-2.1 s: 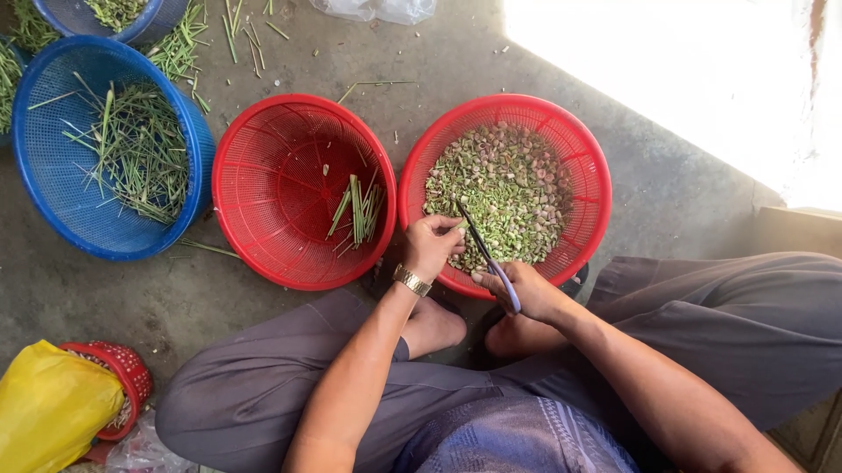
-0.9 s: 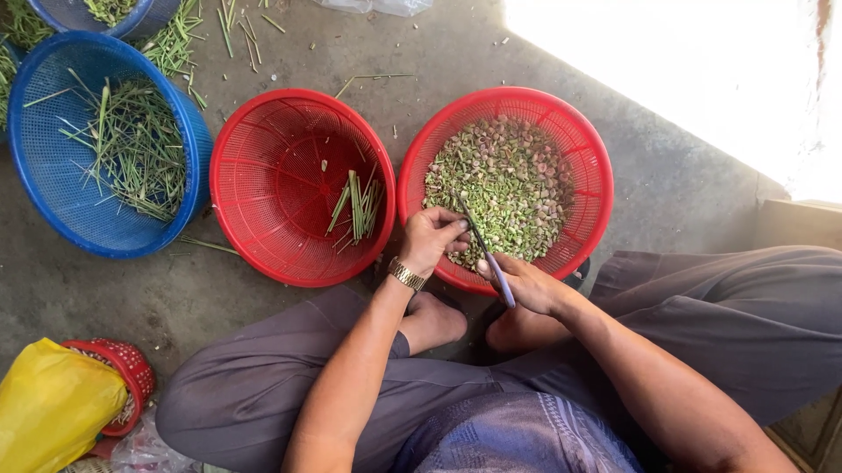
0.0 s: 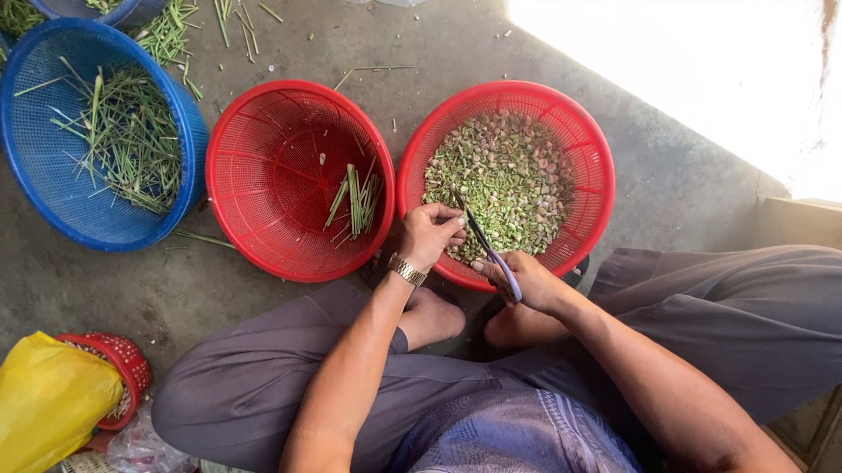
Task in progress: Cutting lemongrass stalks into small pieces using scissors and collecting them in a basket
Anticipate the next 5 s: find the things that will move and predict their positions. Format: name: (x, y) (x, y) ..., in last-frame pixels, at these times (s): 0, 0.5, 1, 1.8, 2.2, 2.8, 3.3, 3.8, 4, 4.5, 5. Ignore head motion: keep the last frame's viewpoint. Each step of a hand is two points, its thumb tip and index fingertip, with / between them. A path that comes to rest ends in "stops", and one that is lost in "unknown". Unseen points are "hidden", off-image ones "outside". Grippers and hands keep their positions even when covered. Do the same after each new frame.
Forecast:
purple-handled scissors: (489, 251) (489, 247) (486, 248) (485, 247) (490, 243) (490, 249) (515, 225) (504, 228) (502, 226) (500, 229) (499, 233)
bunch of thick green lemongrass stalks: (355, 200) (355, 200) (355, 200) (355, 200) (355, 200) (355, 200) (355, 200) (352, 194) (363, 190) (337, 181) (333, 172)
left hand: (461, 222)/(459, 216) (466, 227)/(463, 217) (457, 215)/(453, 209) (462, 217)/(458, 211) (450, 211)/(448, 205) (453, 219)/(446, 212) (288, 180)/(283, 178) (376, 202)/(346, 191) (376, 206)/(362, 195) (347, 189)/(345, 184) (339, 168)/(344, 169)
right hand: (482, 270)/(498, 291) (479, 265)/(492, 285) (484, 260)/(491, 284) (480, 263)/(490, 280) (484, 259)/(492, 278) (484, 271)/(504, 286) (496, 238)/(508, 260) (484, 245)/(502, 271) (482, 245)/(501, 271) (480, 251)/(501, 276) (484, 264)/(504, 280)

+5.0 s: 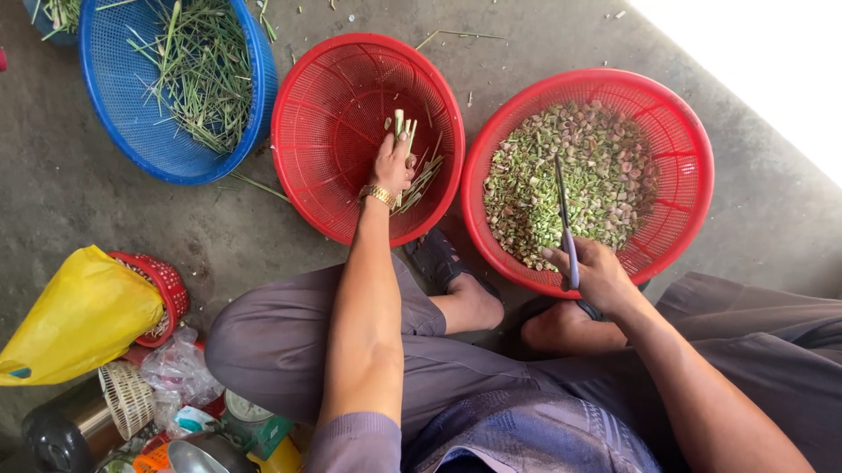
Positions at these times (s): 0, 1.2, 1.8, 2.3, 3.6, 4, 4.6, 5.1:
purple-handled scissors: (566, 226) (551, 240) (551, 248) (543, 248) (547, 254) (541, 254) (545, 252) (558, 246)
bunch of thick green lemongrass stalks: (401, 134) (507, 200) (515, 213) (511, 198) (520, 208) (518, 212) (522, 223) (523, 226)
left hand: (404, 132)/(405, 133) (502, 190)/(504, 185) (521, 219)/(521, 229) (510, 193)/(506, 191) (522, 213)/(513, 233) (515, 212)/(508, 231) (523, 215)/(515, 237) (526, 211)/(530, 225)
right hand: (543, 256)/(561, 277) (539, 262)/(553, 280) (534, 272)/(557, 295) (533, 262)/(541, 275) (535, 276)/(549, 292) (537, 276)/(551, 288) (531, 278)/(544, 281) (538, 258)/(548, 274)

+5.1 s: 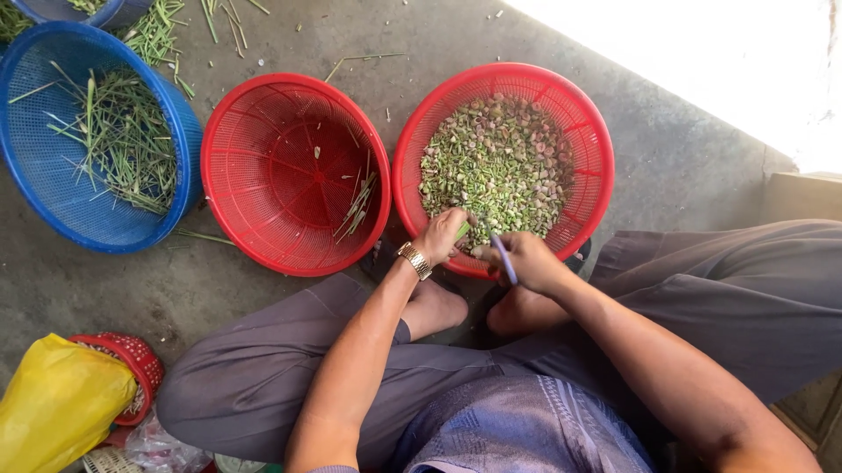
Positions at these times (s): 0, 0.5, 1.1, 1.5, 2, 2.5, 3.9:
purple-handled scissors: (496, 240) (512, 199) (485, 231) (490, 241) (482, 242) (484, 248) (504, 198)
bunch of thick green lemongrass stalks: (462, 229) (485, 243) (439, 184) (460, 213) (442, 197) (449, 215) (478, 237)
left hand: (466, 212)/(475, 224) (492, 217)/(493, 218) (439, 189)/(448, 187) (464, 214)/(463, 228) (441, 200)/(447, 208) (457, 218)/(453, 234) (475, 232)/(488, 207)
right hand: (480, 255)/(494, 269) (484, 241)/(495, 237) (485, 241)/(493, 258) (477, 270)/(503, 280) (475, 254)/(487, 269) (485, 270)/(500, 278) (479, 246)/(487, 234)

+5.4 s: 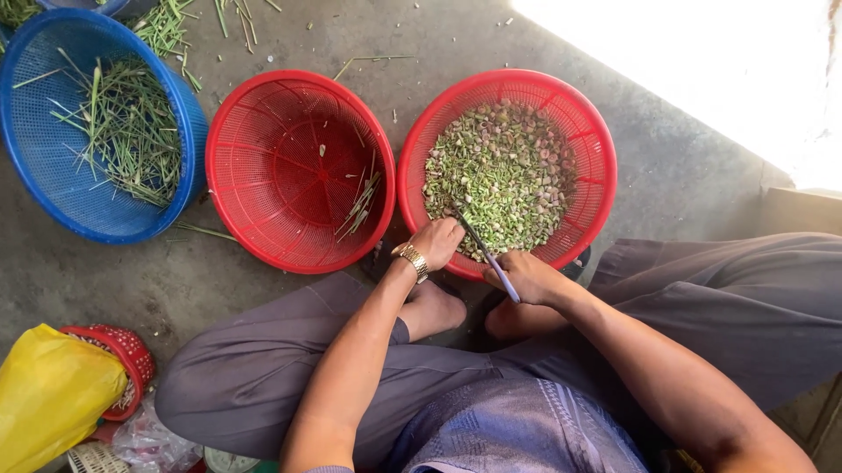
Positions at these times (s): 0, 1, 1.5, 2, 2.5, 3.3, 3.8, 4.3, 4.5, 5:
purple-handled scissors: (487, 255) (487, 253) (531, 196) (534, 190) (536, 192) (492, 244) (491, 246) (494, 239) (496, 239) (493, 246)
bunch of thick green lemongrass stalks: (457, 223) (461, 226) (489, 230) (496, 225) (491, 231) (466, 216) (461, 205) (468, 205) (473, 215) (462, 203)
left hand: (461, 228)/(453, 242) (465, 232)/(458, 244) (485, 233)/(485, 227) (489, 237)/(494, 226) (490, 232)/(486, 225) (471, 218)/(468, 211) (458, 203)/(456, 199) (471, 205)/(468, 202) (473, 216)/(473, 208) (459, 204)/(455, 198)
right hand: (486, 276)/(506, 289) (488, 274)/(503, 282) (495, 233)/(502, 223) (494, 231)/(504, 226) (496, 233)/(507, 234) (481, 266)/(501, 280) (489, 274)/(505, 290) (487, 255)/(497, 274) (481, 259)/(497, 278) (492, 259)/(500, 282)

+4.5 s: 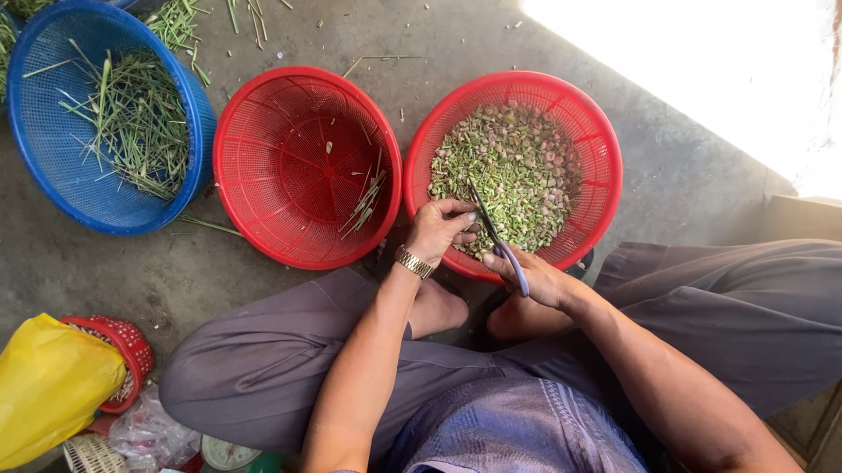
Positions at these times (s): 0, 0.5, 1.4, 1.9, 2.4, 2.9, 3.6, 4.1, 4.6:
purple-handled scissors: (496, 240) (493, 247) (495, 243) (494, 242) (495, 241) (495, 248) (498, 246) (513, 234) (510, 233)
left hand: (473, 217)/(473, 209) (458, 205)/(454, 199) (471, 214)/(468, 206) (461, 207)/(459, 199) (472, 216)/(471, 208) (469, 210)/(464, 203) (465, 207)/(460, 202) (380, 169)/(379, 171) (355, 231)/(348, 227)
right hand: (481, 260)/(496, 279) (492, 260)/(499, 283) (488, 260)/(495, 281) (493, 250)/(500, 284) (488, 260)/(501, 283) (489, 266)/(499, 285) (496, 261)/(499, 282) (502, 247)/(510, 274) (495, 243)/(512, 273)

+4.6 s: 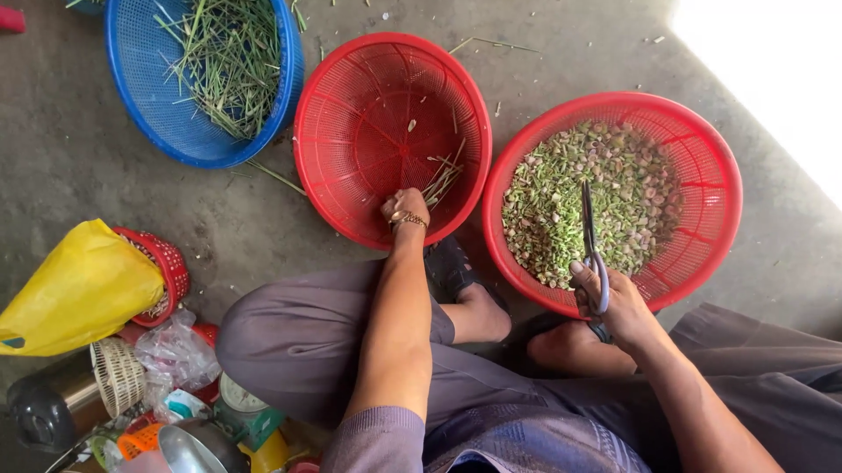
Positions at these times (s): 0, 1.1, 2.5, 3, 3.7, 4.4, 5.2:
bunch of thin lemongrass stalks: (442, 179) (450, 177) (457, 189) (449, 180) (456, 144) (441, 123) (440, 126)
left hand: (414, 207)/(407, 201) (451, 192)/(444, 172) (456, 203)/(453, 205) (459, 190)/(444, 191) (457, 155)/(446, 149) (445, 130)/(434, 132) (432, 143)/(426, 121)

